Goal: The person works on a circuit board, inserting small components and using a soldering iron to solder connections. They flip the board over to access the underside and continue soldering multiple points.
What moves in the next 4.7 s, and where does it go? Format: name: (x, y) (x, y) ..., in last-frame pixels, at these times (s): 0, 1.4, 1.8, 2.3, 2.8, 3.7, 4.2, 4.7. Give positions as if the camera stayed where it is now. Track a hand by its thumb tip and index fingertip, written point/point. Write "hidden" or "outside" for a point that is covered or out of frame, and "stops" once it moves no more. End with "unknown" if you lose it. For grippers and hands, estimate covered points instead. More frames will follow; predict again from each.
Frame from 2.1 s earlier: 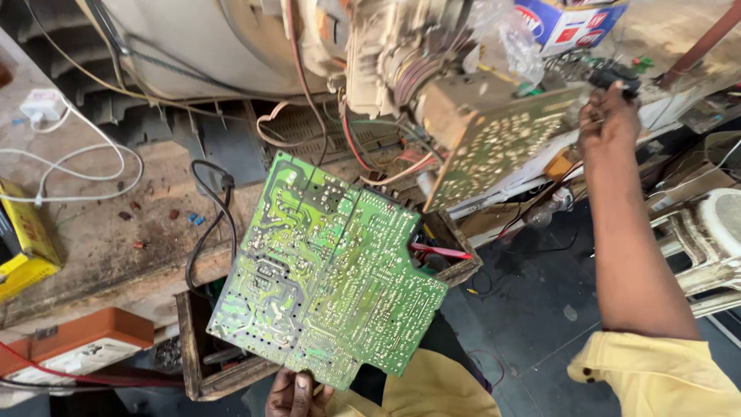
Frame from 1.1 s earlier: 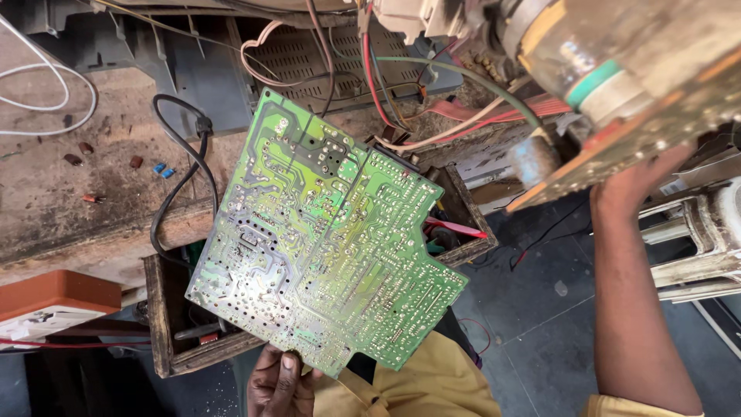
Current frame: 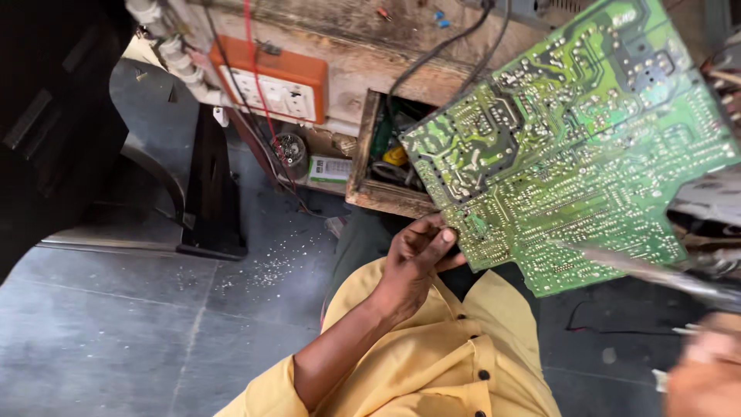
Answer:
green circuit board: (573, 156) (569, 150) (567, 147) (567, 147) (568, 150) (560, 146) stops
black-handled soldering iron: (683, 283) (573, 284) (570, 282) (577, 285) (567, 284) (573, 285) (571, 282) (594, 281)
right hand: outside (595, 308)/(594, 303) (584, 305)/(581, 307) (595, 311)/(587, 314) (582, 312)/(587, 310) (588, 312)/(585, 308) (586, 306)/(588, 299) (618, 318)/(610, 319)

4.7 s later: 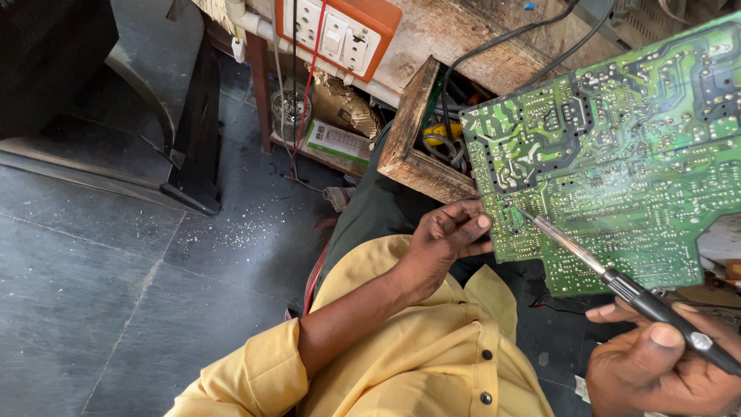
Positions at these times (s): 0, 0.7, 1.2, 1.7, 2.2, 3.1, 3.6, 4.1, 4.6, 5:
green circuit board: (614, 161) (614, 159) (616, 156) (615, 158) (572, 196) (551, 195) (558, 189) (607, 182) (601, 171) (599, 168)
black-handled soldering iron: (626, 287) (609, 285) (587, 292) (625, 293) outside outside outside (662, 309) (603, 285) (597, 283)
left hand: (482, 219)/(496, 210) (481, 218)/(496, 208) (483, 216)/(498, 207) (483, 217)/(501, 209) (461, 243)/(473, 241) (453, 242)/(463, 240) (454, 240)/(466, 236) (471, 236)/(489, 230) (470, 231)/(486, 224) (470, 228)/(485, 222)
right hand: (656, 320)/(626, 325) (646, 314)/(623, 313) (601, 332)/(644, 319) (666, 335)/(683, 329) outside outside unknown

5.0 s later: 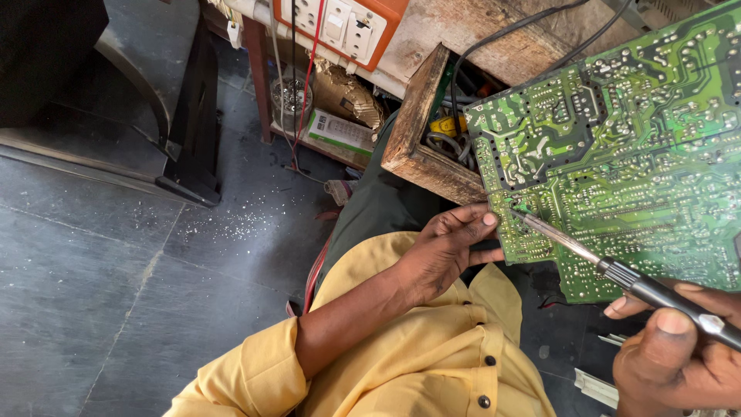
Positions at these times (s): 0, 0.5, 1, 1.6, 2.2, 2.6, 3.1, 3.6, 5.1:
black-handled soldering iron: (628, 277) (627, 276) (637, 275) (639, 276) (634, 271) (631, 271) (667, 281) (659, 287) (607, 302)
right hand: (677, 314)/(646, 309) (673, 313)/(649, 307) (688, 317)/(661, 306) (688, 319)/(658, 309) (687, 308)/(654, 303) (684, 313)/(660, 302) (722, 327)/(687, 312) (733, 333)/(698, 319) (625, 339)/(648, 330)

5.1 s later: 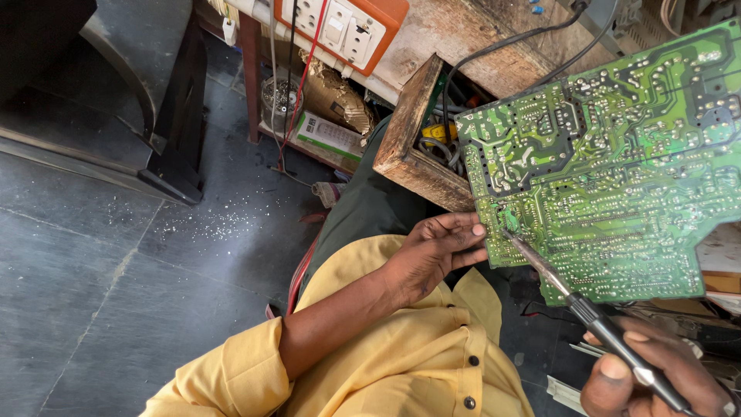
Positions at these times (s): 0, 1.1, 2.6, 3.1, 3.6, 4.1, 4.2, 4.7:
black-handled soldering iron: (585, 310) (585, 314) (664, 245) (648, 231) stops
right hand: (600, 345)/(622, 338) (605, 345)/(629, 338) (706, 285)/(693, 274) (680, 269)/(701, 257) (684, 268)/(702, 258) (682, 265)/(701, 255) stops

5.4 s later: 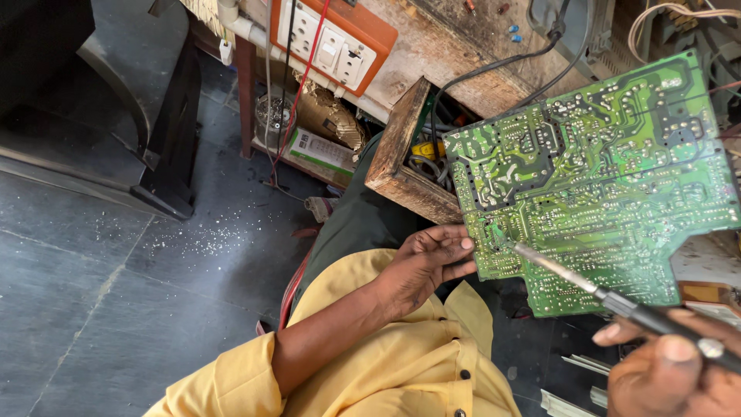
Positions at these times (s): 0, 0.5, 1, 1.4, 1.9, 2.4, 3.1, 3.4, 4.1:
black-handled soldering iron: (623, 305) (590, 312) (578, 320) (572, 320) (570, 318) (579, 313) (585, 312) (583, 310) (592, 310)
right hand: (681, 344)/(670, 326) (604, 332)/(598, 337) (604, 357)/(615, 339) (594, 361)/(611, 347) (605, 362)/(619, 338) (603, 355)/(611, 335) (614, 341)/(611, 336) (606, 343)/(608, 341) (609, 333)/(608, 321)

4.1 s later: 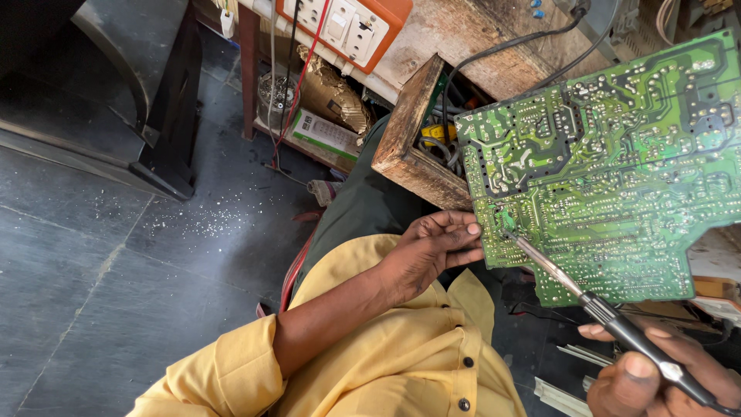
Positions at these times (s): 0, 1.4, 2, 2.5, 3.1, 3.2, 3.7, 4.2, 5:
green circuit board: (607, 171) (604, 173) (606, 170) (605, 171) (605, 171) (606, 170) (607, 172) (609, 171) (617, 204)
black-handled soldering iron: (603, 312) (609, 305) (591, 305) (590, 304) (597, 304) (591, 302) (595, 306) (630, 322) (586, 257)
left hand: (469, 231)/(478, 223) (468, 231)/(477, 222) (469, 230)/(477, 219) (469, 231)/(476, 218) (469, 230)/(476, 219) (470, 231)/(477, 219) (470, 231)/(476, 220) (470, 232)/(475, 218) (482, 252)/(478, 231)
right hand: (621, 336)/(619, 324) (631, 326)/(617, 334) (615, 329)/(610, 326) (619, 341)/(625, 331) (620, 332)/(612, 322) (616, 331)/(613, 322) (616, 331)/(608, 317) (654, 361)/(635, 340) (514, 324)/(575, 286)

